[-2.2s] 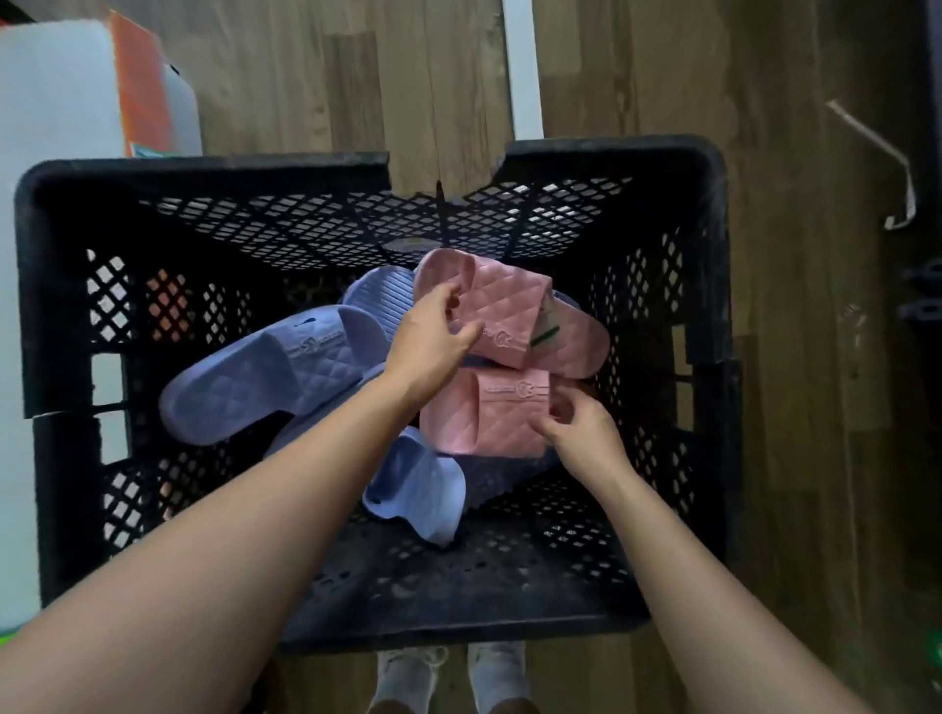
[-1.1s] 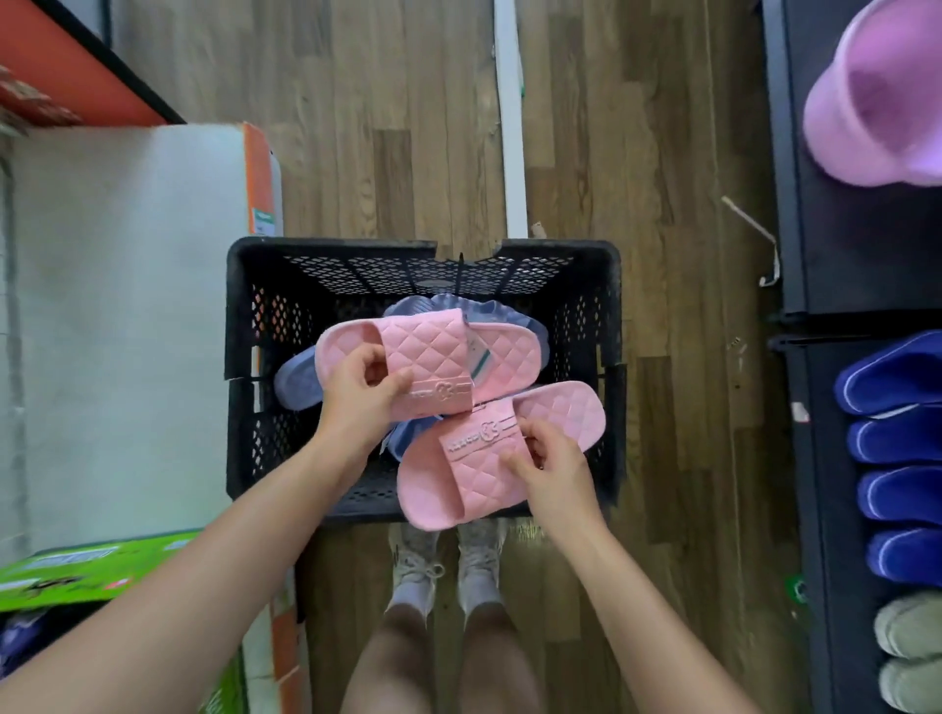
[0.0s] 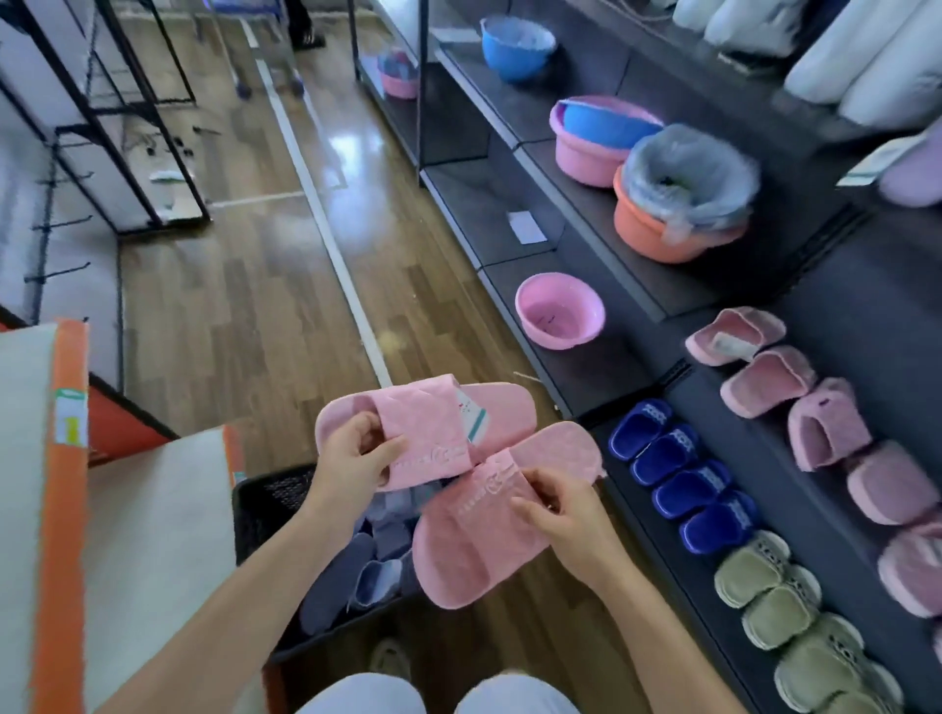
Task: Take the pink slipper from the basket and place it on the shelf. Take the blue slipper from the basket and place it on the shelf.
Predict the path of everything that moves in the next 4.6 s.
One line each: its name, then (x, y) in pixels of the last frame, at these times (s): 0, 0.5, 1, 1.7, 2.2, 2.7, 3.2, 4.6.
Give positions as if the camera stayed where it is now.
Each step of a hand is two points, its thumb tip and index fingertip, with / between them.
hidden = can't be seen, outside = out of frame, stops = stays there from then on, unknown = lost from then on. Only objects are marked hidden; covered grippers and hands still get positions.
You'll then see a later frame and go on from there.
pink quilted slipper with tag: (425, 430) (752, 515) outside outside outside outside outside outside
pink quilted slipper: (503, 512) (805, 641) outside outside outside outside outside outside
left hand: (402, 442)/(399, 438) (706, 505)/(715, 493) outside outside outside outside outside outside
right hand: (503, 490)/(500, 476) (837, 637)/(827, 600) outside outside outside outside outside outside

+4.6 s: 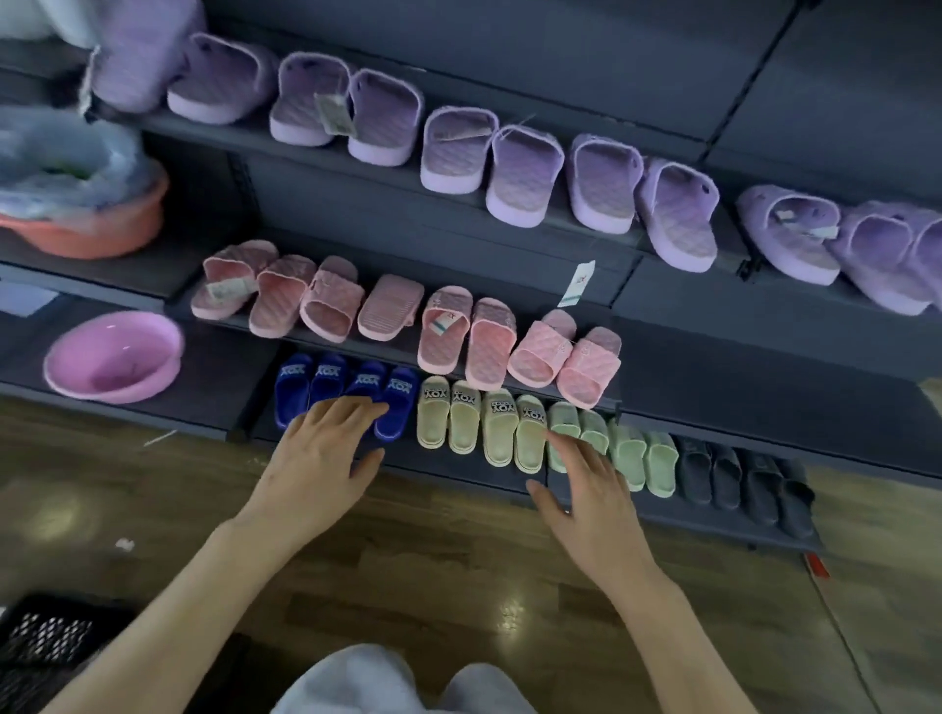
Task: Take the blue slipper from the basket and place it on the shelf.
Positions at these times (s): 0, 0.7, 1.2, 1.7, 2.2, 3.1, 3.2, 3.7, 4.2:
blue quilted slipper: hidden hidden (82, 702) (82, 702) (82, 702) (82, 702) (82, 702) outside outside
left hand: (375, 457)/(381, 407) outside outside outside outside outside outside outside outside
right hand: (527, 475)/(539, 428) (267, 636)/(241, 560) outside outside outside outside/(22, 713) outside/(39, 707) outside/(54, 708) outside/(68, 713)

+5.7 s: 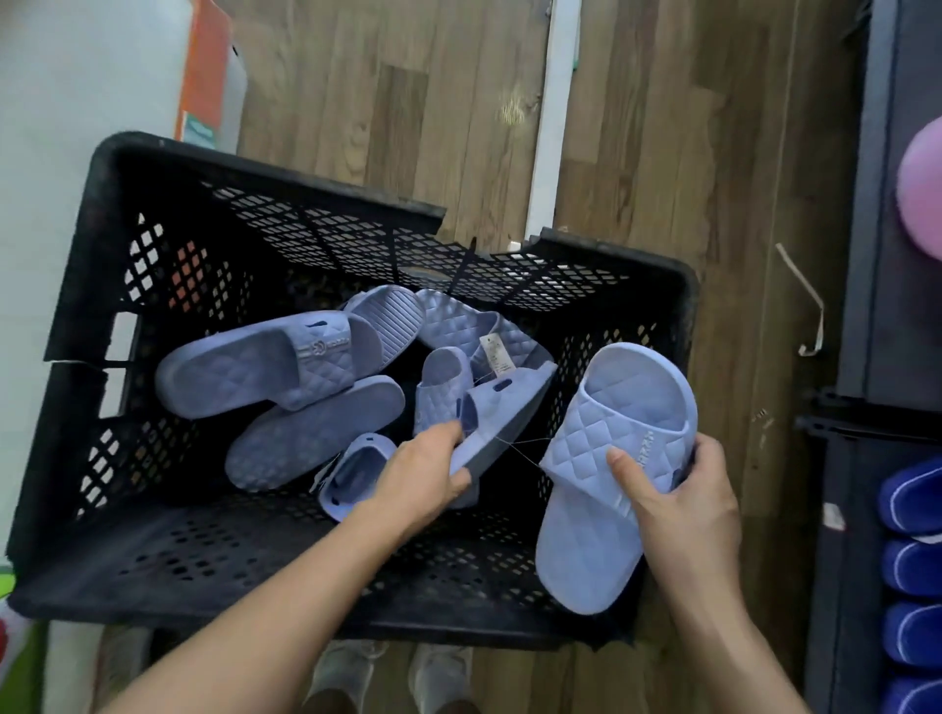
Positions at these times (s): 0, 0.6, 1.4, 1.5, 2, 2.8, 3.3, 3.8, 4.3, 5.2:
blue quilted slipper: (614, 471) (627, 463) (629, 473) (615, 477) (643, 492) hidden hidden hidden hidden hidden
blue quilted slipper: (443, 392) (443, 392) (494, 396) (486, 391) (398, 388) hidden hidden hidden hidden hidden
blue quilted slipper with logo: (500, 415) (517, 485) (517, 485) (517, 485) (517, 485) (517, 485) (517, 485) (517, 485) hidden hidden
left hand: (463, 465)/(456, 454) (452, 450)/(431, 418) (508, 395)/(498, 389) (490, 386)/(487, 383) (391, 365)/(408, 354) unknown
right hand: (611, 448)/(654, 433) (623, 439)/(671, 429) (659, 450)/(652, 405) (647, 452)/(643, 407) (696, 443)/(707, 385) unknown

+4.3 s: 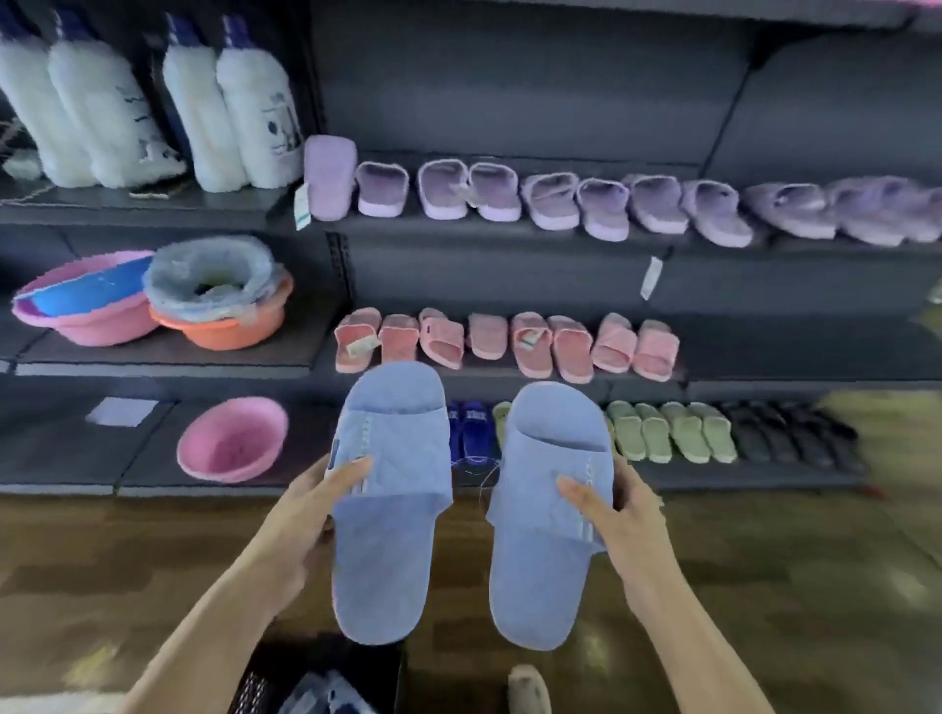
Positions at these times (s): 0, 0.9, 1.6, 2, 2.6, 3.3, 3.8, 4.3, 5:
blue quilted slipper: (548, 512) outside outside (886, 380) (774, 378) (749, 358) stops
blue quilted slipper: (389, 501) (838, 479) (856, 367) (794, 351) (721, 361) (706, 351) stops
left hand: (389, 459)/(381, 439) (890, 437)/(848, 426) (909, 327)/(852, 336) (813, 317)/(797, 319) (730, 340)/(727, 345) (720, 338)/(702, 332) (743, 327)/(732, 312) (787, 307)/(756, 299) (769, 432)/(737, 402)
right hand: (552, 474)/(572, 449) outside outside (905, 349)/(910, 339) (785, 348)/(789, 356) (757, 339)/(764, 331) (818, 345)/(827, 325) (868, 350)/(876, 320) (916, 424)/(892, 374)

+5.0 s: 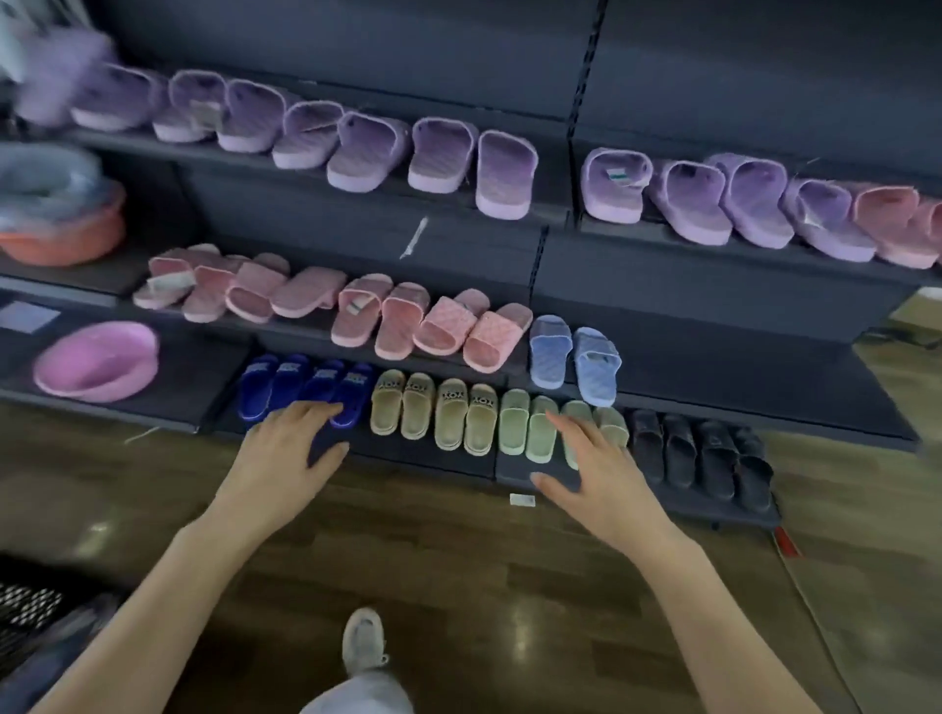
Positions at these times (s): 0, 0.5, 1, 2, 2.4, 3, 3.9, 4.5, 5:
blue quilted slipper with logo: hidden hidden (102, 636) (102, 636) (102, 636) (102, 636) (97, 642) (36, 649) (56, 634)
left hand: (343, 444)/(338, 401) (4, 539)/outside outside outside outside outside outside outside outside
right hand: (528, 465)/(540, 398) (270, 451)/(273, 370) outside outside outside outside (89, 701)/(92, 688) (21, 649)/(26, 639) (39, 639)/(39, 632)

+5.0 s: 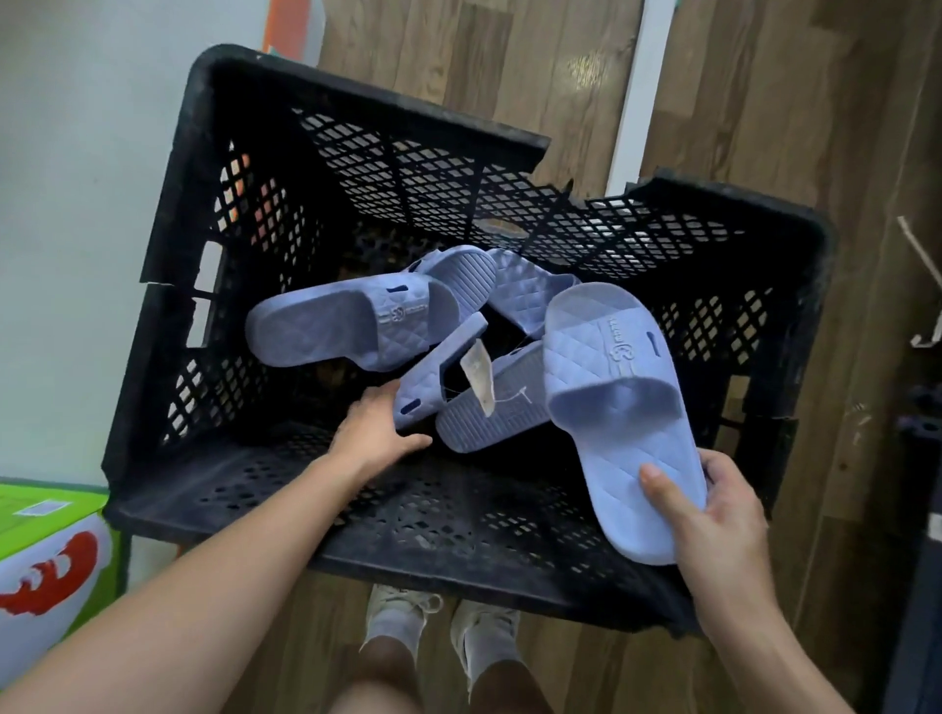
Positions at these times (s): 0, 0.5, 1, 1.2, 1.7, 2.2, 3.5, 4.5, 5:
blue quilted slipper with logo: (621, 418) (597, 392) (609, 390) (627, 414) hidden hidden hidden hidden hidden
blue quilted slipper with tag: (437, 374) (432, 375) (392, 382) (355, 376) hidden hidden hidden hidden hidden
left hand: (438, 440)/(405, 391) (403, 418)/(383, 397) (383, 403)/(365, 389) (345, 406)/(331, 392) unknown
right hand: (639, 460)/(655, 455) (610, 431)/(622, 427) (633, 440)/(651, 433) (671, 488)/(696, 478) unknown

